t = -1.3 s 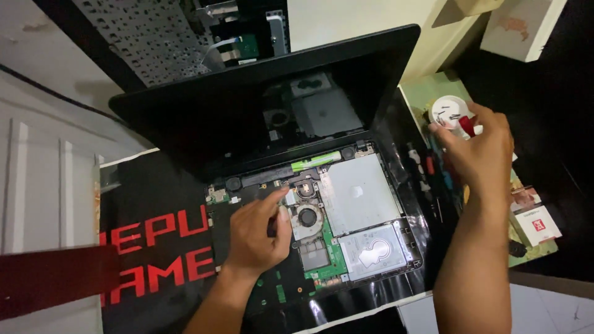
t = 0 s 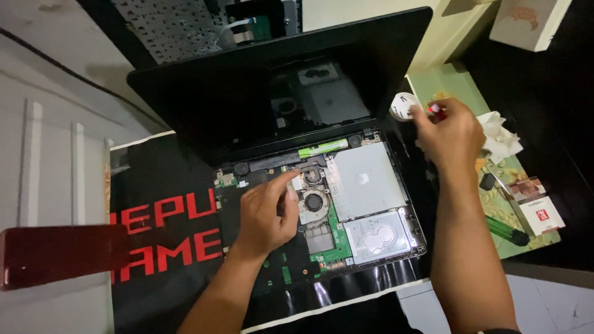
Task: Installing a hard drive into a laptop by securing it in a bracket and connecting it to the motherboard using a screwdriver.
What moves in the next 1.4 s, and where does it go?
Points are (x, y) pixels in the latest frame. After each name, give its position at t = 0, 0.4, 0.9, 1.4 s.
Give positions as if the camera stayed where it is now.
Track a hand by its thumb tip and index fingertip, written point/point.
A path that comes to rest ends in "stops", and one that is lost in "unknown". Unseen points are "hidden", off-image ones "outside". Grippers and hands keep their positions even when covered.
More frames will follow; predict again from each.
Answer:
red-handled screwdriver: (434, 110) (470, 98) (458, 101) (459, 98)
left hand: (289, 191)/(299, 172) (211, 184)/(225, 189) (170, 163)/(185, 162) (164, 169)/(178, 167)
right hand: (410, 112)/(431, 108) (463, 95)/(460, 87) (448, 93)/(456, 97) (451, 91)/(462, 79)

